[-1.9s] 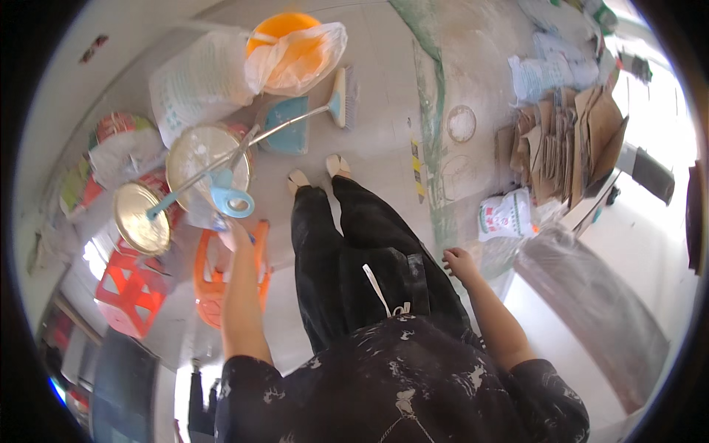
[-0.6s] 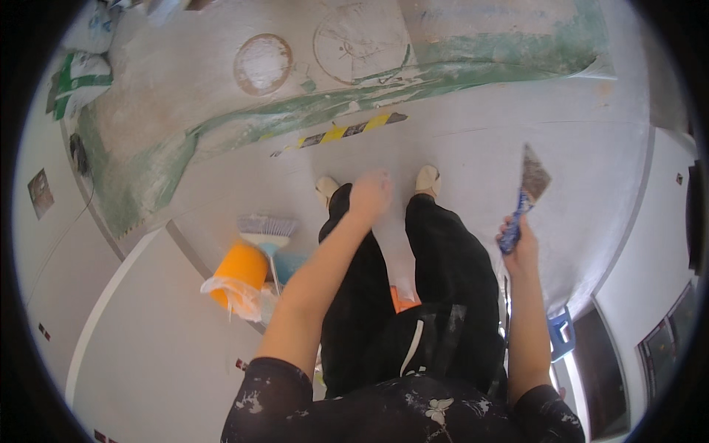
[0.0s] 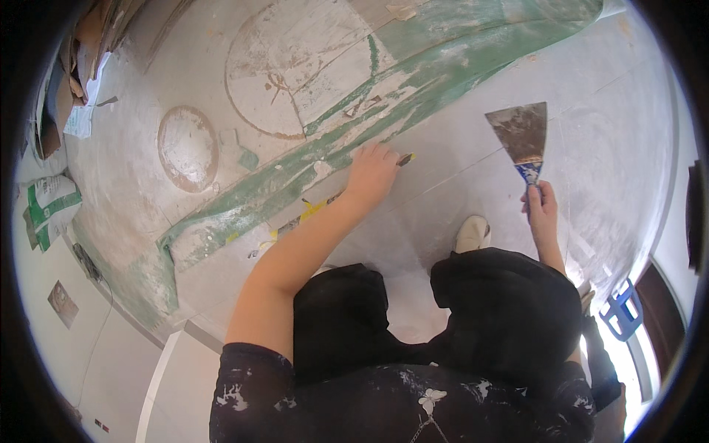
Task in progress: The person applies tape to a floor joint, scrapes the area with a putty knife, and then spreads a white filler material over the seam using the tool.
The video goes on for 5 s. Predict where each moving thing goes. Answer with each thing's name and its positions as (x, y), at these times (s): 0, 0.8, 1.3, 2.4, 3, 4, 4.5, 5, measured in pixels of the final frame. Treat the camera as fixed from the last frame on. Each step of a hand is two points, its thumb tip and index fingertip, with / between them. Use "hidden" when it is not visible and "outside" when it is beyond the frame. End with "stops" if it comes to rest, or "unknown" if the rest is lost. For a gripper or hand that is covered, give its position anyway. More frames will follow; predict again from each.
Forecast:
putty knife with blue handle: (527, 158) (512, 158) (509, 158) (504, 162) (501, 160) (499, 162) (461, 174) (461, 168)
small black tape scrap with yellow tip: hidden hidden hidden hidden hidden (393, 210) (387, 193) (387, 193)
left hand: (396, 168)/(395, 160) (402, 163)/(393, 161) (388, 161)/(380, 160) (411, 155)/(404, 155) (411, 153)/(408, 153) (411, 164)/(406, 162) (384, 168)/(379, 169) (383, 170)/(379, 169)
right hand: (531, 188)/(529, 185) (516, 186)/(513, 188) (514, 186)/(510, 190) (511, 187)/(506, 192) (508, 185)/(503, 191) (505, 190)/(502, 194) (479, 201)/(481, 200) (480, 194)/(485, 195)

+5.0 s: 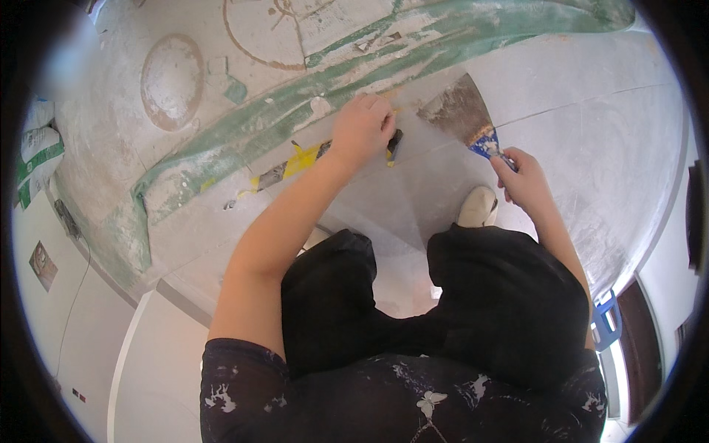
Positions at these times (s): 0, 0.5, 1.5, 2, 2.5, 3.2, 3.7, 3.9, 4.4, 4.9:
putty knife with blue handle: (476, 131) (473, 129) (512, 126) stops
long yellow and black tape strip: (307, 156) (307, 156) (307, 156) (307, 156) (307, 156) (307, 156) (277, 174) (279, 171) (312, 176) (273, 225)
left hand: (391, 118)/(387, 116) (402, 111)/(403, 106) (419, 116)/(416, 112) (417, 117)/(414, 114) (386, 145)/(378, 139) (385, 122)/(383, 116) (379, 133)/(373, 130) (368, 143)/(362, 142) (320, 190)/(314, 190) (275, 258)/(270, 251)
right hand: (495, 161)/(499, 164) (496, 156)/(498, 162) (521, 151)/(517, 162) stops

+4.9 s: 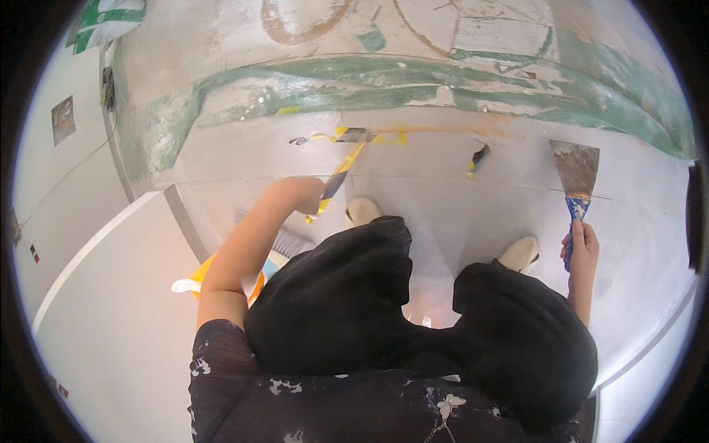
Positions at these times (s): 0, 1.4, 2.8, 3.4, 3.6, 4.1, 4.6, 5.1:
putty knife with blue handle: (577, 195) (564, 195) (566, 188) (576, 187) (575, 185) (580, 183) (576, 191) (435, 160)
long yellow and black tape strip: (338, 177) (319, 170) (439, 178) (369, 190) (378, 198) (439, 179) (417, 156) (383, 164)
left hand: (315, 213)/(312, 204) (298, 138)/(293, 137) (451, 164)/(444, 166) (413, 230)/(422, 204) (417, 228)/(427, 211) (436, 187)/(440, 180) (470, 168)/(468, 158) (393, 171)/(398, 162)
right hand: (576, 220)/(569, 230) (581, 217)/(574, 227) (576, 217)/(570, 229) (576, 219)/(569, 230) (575, 220)/(568, 230) (571, 220)/(569, 230) (561, 219)/(569, 225) (501, 176)/(502, 166)

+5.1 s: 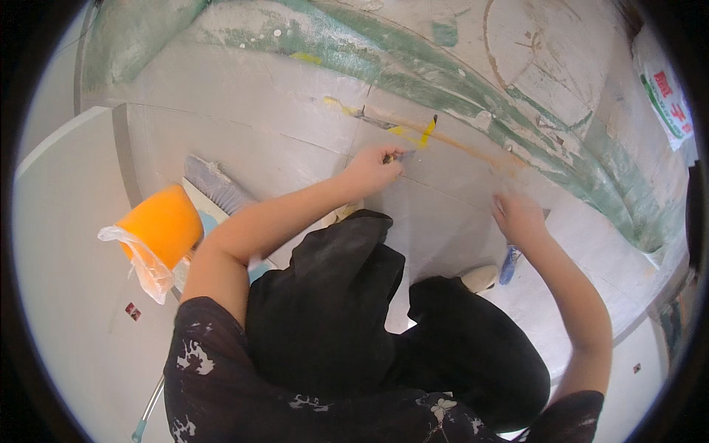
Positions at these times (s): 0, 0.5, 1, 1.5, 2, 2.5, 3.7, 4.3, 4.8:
long yellow and black tape strip: (393, 158) (387, 146) (407, 151) (422, 153) (401, 170) (397, 159) (403, 150) stops
left hand: (399, 169)/(405, 161) (394, 149)/(402, 143) (411, 159)/(415, 140) (419, 167)/(421, 160) (409, 176)/(405, 167) (407, 161)/(402, 151) stops
right hand: (495, 211)/(497, 201) (445, 126)/(449, 119) (438, 153)/(442, 153) (430, 172)/(433, 170) (442, 161)/(445, 158) (435, 154)/(440, 153) stops

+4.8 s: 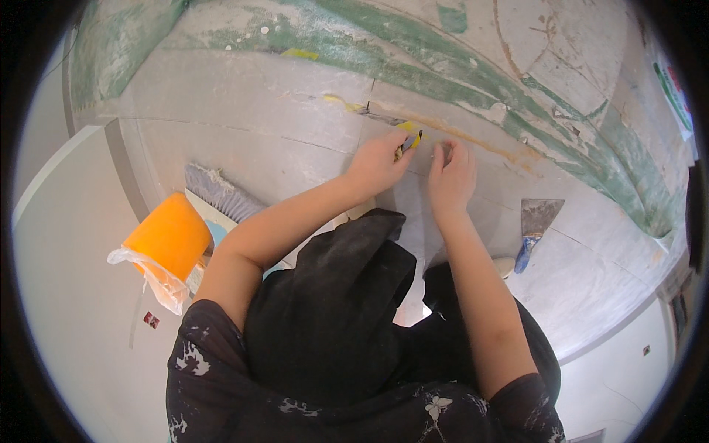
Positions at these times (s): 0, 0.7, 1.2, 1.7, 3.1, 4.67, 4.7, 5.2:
long yellow and black tape strip: (408, 144) (412, 144) (406, 145) (410, 152) (405, 141) (438, 132) (439, 133) (424, 133)
left hand: (412, 153)/(407, 141) (415, 152)/(409, 141) (413, 153)/(405, 145) (418, 160)/(414, 150) (405, 155)/(411, 155) (425, 145)/(423, 131) (425, 146)/(424, 132) (408, 144)/(414, 129)
right hand: (441, 149)/(445, 147) (437, 158)/(441, 158) (440, 144)/(445, 144) (431, 159)/(433, 161) (434, 141)/(443, 151) (444, 146)/(454, 157) (444, 146)/(454, 158) (439, 148)/(447, 158)

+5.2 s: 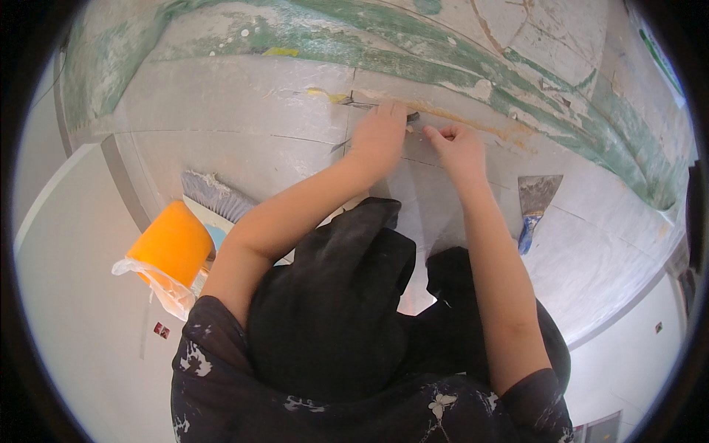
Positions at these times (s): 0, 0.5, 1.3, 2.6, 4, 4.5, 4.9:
long yellow and black tape strip: (411, 117) (385, 119) (318, 134) (287, 109) (320, 122) (323, 137) (296, 95)
left hand: (396, 130)/(401, 114) (373, 127)/(375, 112) (327, 119)/(333, 126) (293, 107)/(290, 99) (334, 124)/(335, 127) (331, 113)/(340, 122) (308, 97)/(301, 102)
right hand: (428, 131)/(437, 141) (394, 129)/(399, 122) (347, 136)/(360, 121) (337, 91)/(339, 86) (339, 124)/(342, 118) (332, 133)/(339, 123) (347, 129)/(358, 115)

